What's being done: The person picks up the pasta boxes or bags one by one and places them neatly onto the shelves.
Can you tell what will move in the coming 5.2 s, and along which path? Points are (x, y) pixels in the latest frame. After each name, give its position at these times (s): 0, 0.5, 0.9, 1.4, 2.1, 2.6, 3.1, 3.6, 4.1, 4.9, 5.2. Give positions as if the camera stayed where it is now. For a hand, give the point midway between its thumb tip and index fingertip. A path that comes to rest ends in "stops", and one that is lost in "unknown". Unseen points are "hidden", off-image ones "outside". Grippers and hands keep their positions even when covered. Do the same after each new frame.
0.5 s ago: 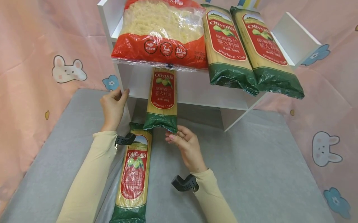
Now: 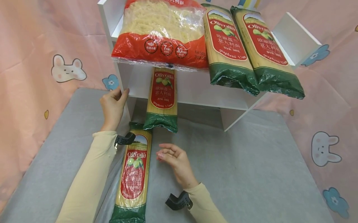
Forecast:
green and yellow Olivoila spaghetti pack: (133, 174) (133, 174) (133, 174) (133, 174) (132, 174) (131, 174) (129, 174) (131, 174) (139, 176) (162, 174) (172, 172)
right hand: (165, 149) (161, 161) (157, 169) (153, 177) (147, 179) (142, 174) (138, 175) (140, 175) (146, 177) (168, 175) (178, 173)

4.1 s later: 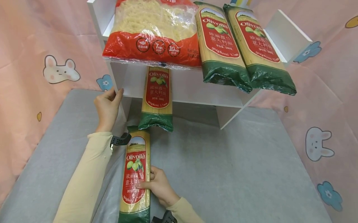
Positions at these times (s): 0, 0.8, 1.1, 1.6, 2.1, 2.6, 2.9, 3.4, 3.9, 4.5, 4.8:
green and yellow Olivoila spaghetti pack: (135, 176) (158, 174) (168, 171) (180, 168) (185, 166) (188, 163) (189, 162) (189, 161) (189, 164) (193, 147) (194, 132)
right hand: (143, 177) (165, 175) (174, 172) (186, 170) (193, 169) (195, 167) (196, 166) (196, 166) (197, 167) (201, 150) (202, 135)

